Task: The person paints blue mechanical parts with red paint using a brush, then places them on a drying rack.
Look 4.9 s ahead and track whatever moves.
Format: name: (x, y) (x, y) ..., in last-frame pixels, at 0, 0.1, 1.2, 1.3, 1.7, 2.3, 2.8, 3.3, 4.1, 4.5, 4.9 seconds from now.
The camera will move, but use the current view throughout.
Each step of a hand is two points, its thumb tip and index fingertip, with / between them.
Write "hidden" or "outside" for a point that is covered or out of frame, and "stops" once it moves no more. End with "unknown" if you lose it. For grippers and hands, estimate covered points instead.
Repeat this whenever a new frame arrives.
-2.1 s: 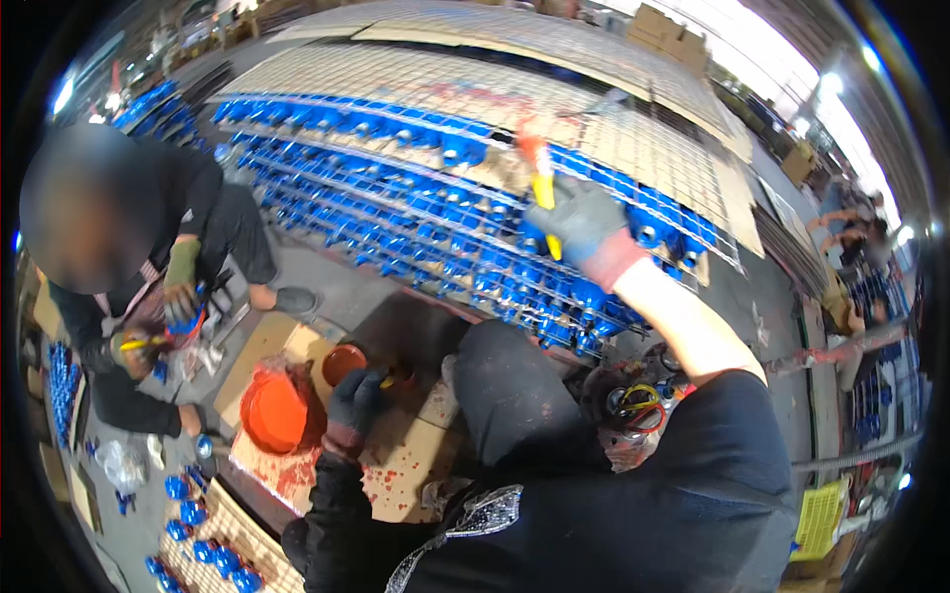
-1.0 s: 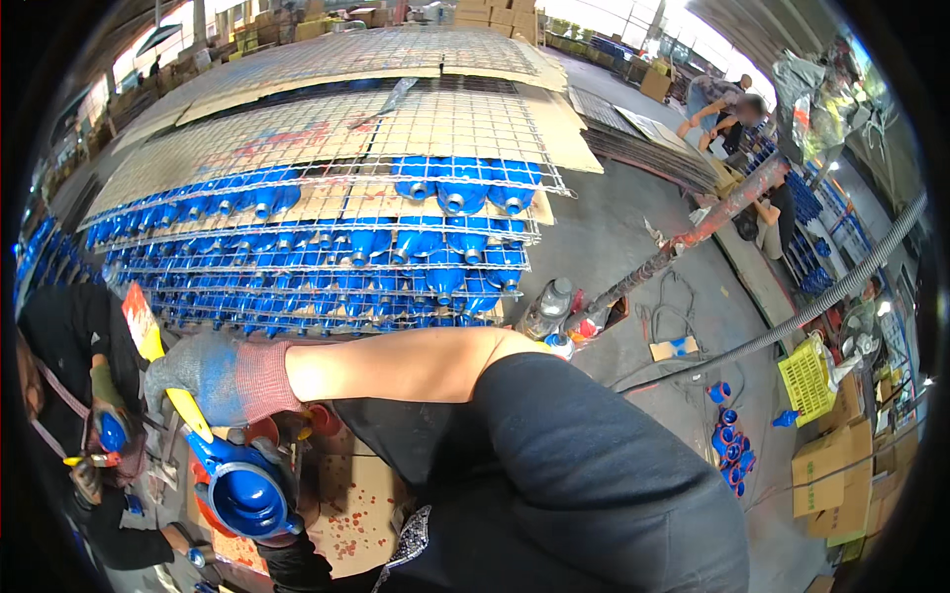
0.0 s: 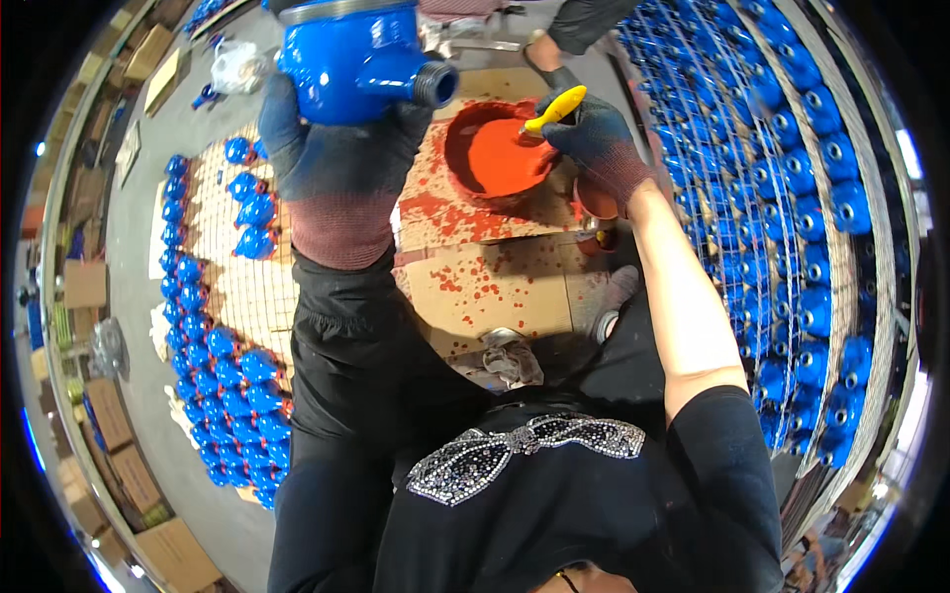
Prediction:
yellow-handled paintbrush: (549, 116) (529, 125) (688, 108) (690, 110) (667, 119) (641, 110) (646, 92) (638, 114) (626, 124) (531, 167) (621, 114)
blue metal valve housing: (353, 59) (351, 65) (560, 147) (562, 142) (496, 101) (470, 131) (495, 134) (516, 144) (506, 138) (413, 118) (485, 148)
left hand: (246, 96)/(367, 11) (249, 94)/(343, 27) (546, 193)/(554, 117) (548, 186)/(559, 111) (533, 127)/(481, 75) (381, 112)/(497, 88) (506, 169)/(475, 119) (529, 182)/(495, 122) (396, 117)/(480, 99) (437, 164)/(406, 80) (484, 125)/(469, 108)
right hand: (536, 129)/(543, 108) (515, 140)/(518, 129) (664, 121)/(678, 80) (671, 124)/(682, 84) (663, 133)/(679, 105) (668, 139)/(681, 111) (639, 104)/(648, 71) (626, 129)/(635, 100) (578, 137)/(578, 117) (531, 177)/(525, 167) (617, 127)/(614, 104)

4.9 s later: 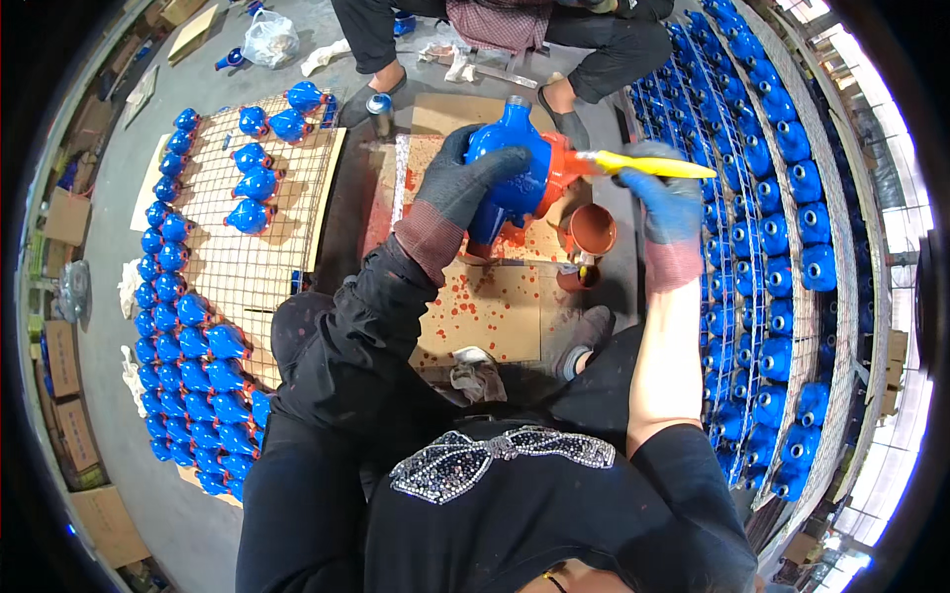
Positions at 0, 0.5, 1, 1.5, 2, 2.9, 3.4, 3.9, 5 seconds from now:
yellow-handled paintbrush: (631, 165) (640, 176) (659, 171) (632, 170) (669, 156) (627, 208) (544, 312) (566, 287) (733, 298)
blue metal valve housing: (512, 170) (546, 192) (545, 198) (535, 200) (524, 162) (495, 132) (443, 110) (277, 272) (269, 249)
left hand: (521, 150)/(502, 132) (542, 229)/(538, 163) (566, 184)/(559, 165) (486, 146)/(567, 165) (508, 143)/(529, 128) (439, 105)/(492, 100) (368, 104)/(417, 82) (276, 279)/(267, 263) (249, 248)/(245, 237)
right hand: (625, 175)/(627, 155) (627, 178)/(631, 166) (674, 191)/(680, 168) (642, 189)/(650, 177) (671, 164)/(683, 140) (614, 224)/(623, 211) (523, 317)/(525, 303) (562, 286)/(554, 278) (710, 310)/(713, 290)

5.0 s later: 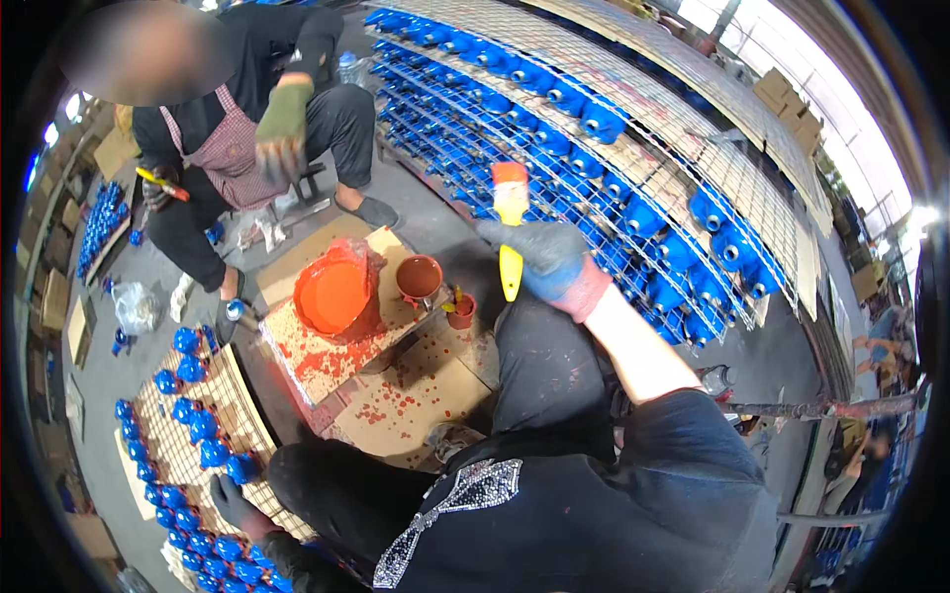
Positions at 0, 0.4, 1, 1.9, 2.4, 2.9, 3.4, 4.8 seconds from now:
yellow-handled paintbrush: (511, 225) (669, 161) (372, 181) (391, 272) (389, 275) (388, 279) (371, 279) (380, 250)
blue metal valve housing: hidden hidden hidden hidden (706, 109) hidden hidden (714, 130)
left hand: (221, 478)/(214, 473) (195, 322)/(191, 295) (461, 254)/(464, 252) (417, 300)/(423, 296) (413, 305)/(417, 300) (403, 311)/(410, 307) (388, 303)/(394, 303) (389, 282)/(394, 278)
right hand: (505, 252)/(486, 239) (653, 192)/(647, 178) (552, 131)/(517, 86) (675, 83)/(687, 83) (686, 125)/(683, 119) (630, 71)/(624, 56) (620, 66)/(628, 69) (604, 57)/(594, 37)

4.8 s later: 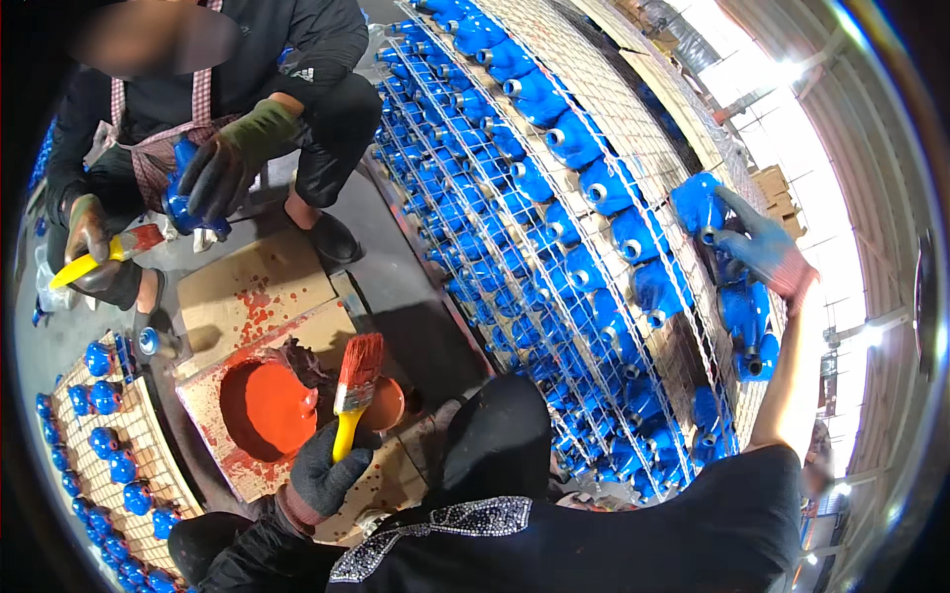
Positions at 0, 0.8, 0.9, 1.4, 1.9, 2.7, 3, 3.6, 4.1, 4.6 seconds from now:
yellow-handled paintbrush: (353, 397) (344, 395) (362, 387) (320, 389) (329, 386) (340, 390) (342, 431) (408, 555) (776, 345) (793, 340)
blue metal valve housing: (727, 261) (706, 227) stops
blue metal valve housing: hidden hidden hidden hidden hidden (624, 81) (628, 102) stops
left hand: (366, 457)/(369, 442) (351, 454)/(356, 439) (362, 448)/(363, 435) (332, 446)/(334, 430) (343, 433)/(344, 411) (354, 463)/(351, 442) (360, 504)/(369, 482) (424, 589)/(439, 585) outside (398, 568)/(407, 556)
right hand: (723, 237)/(718, 192) (634, 116)/(624, 93) (623, 98)/(617, 85) (646, 99)/(649, 98) (653, 101)/(659, 101) (632, 101)/(627, 99) (632, 131)/(626, 115) (438, 581)/(394, 590) (756, 361)/(755, 344) (774, 344)/(779, 327)

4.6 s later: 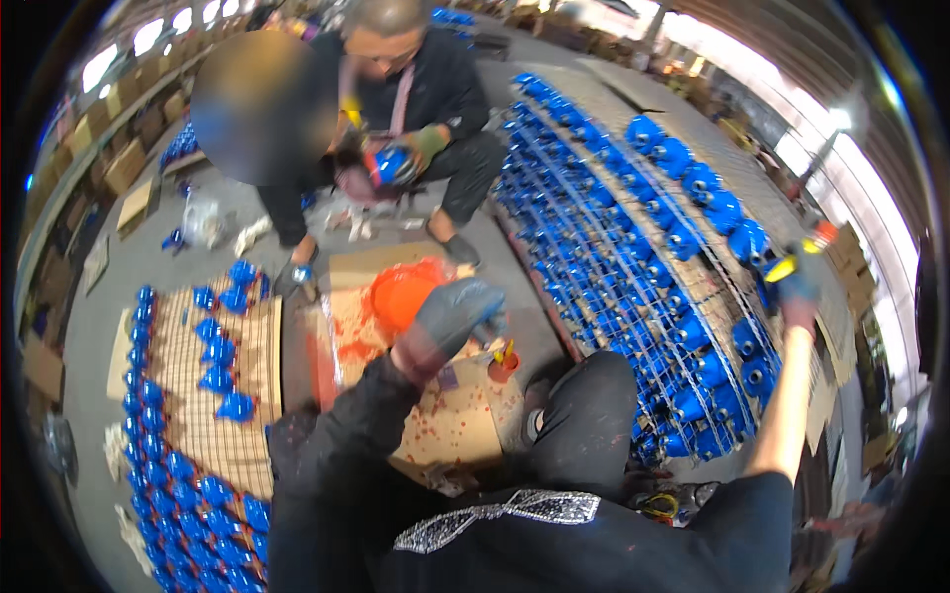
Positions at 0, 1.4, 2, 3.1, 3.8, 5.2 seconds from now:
yellow-handled paintbrush: (797, 255) (421, 301) (498, 216) (515, 232) (501, 222) (505, 236)
blue metal valve housing: (772, 285) (322, 233) (405, 249) (421, 256) (415, 280) (436, 292)
left hand: (496, 295)/(500, 313) (274, 224)/(317, 202) (427, 273)/(386, 232) (382, 240)/(425, 231) (421, 270)/(403, 261) (422, 269)/(431, 262)
right hand: (782, 261)/(783, 248) (419, 315)/(419, 306) (489, 225)/(494, 205) (519, 246)/(526, 226) (501, 232)/(505, 209) (511, 252)/(514, 228)

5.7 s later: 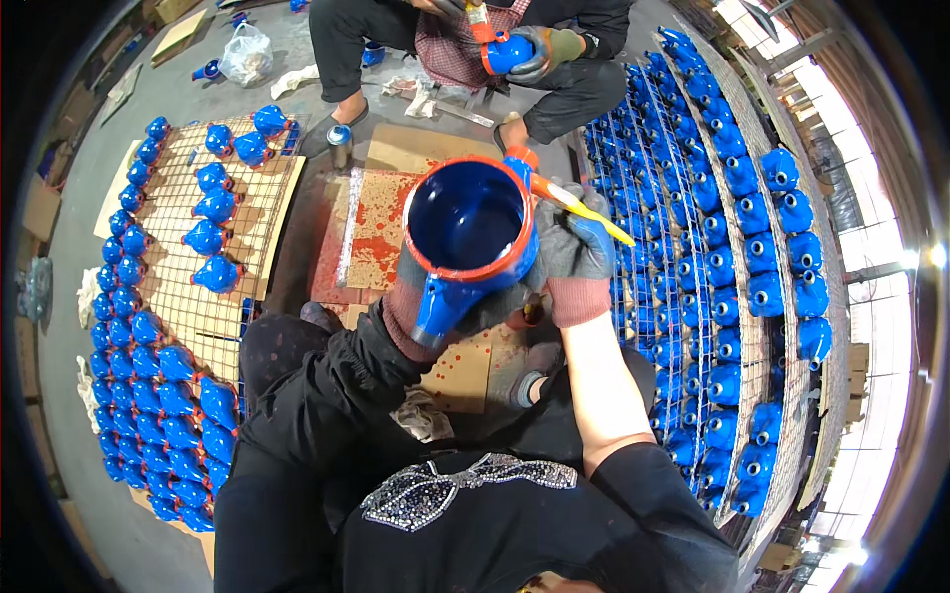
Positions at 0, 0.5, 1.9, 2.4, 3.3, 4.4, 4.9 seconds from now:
yellow-handled paintbrush: (579, 209) (477, 229) (591, 210) (572, 204) (524, 246) (518, 217) (504, 209)
blue metal valve housing: (469, 234) (398, 157) (488, 243) (448, 218) (275, 184) (154, 289) (145, 288)
left hand: (460, 215)/(493, 206) (332, 142)/(401, 107) (503, 268)/(488, 197) (398, 189)/(475, 180) (291, 229)/(272, 153) (168, 287)/(152, 279) (166, 277)/(150, 270)
right hand: (576, 222)/(590, 201) (478, 239)/(470, 228) (595, 227)/(595, 202) (577, 228)/(586, 201) (517, 255)/(511, 241) (514, 228)/(513, 216) (504, 218)/(499, 206)

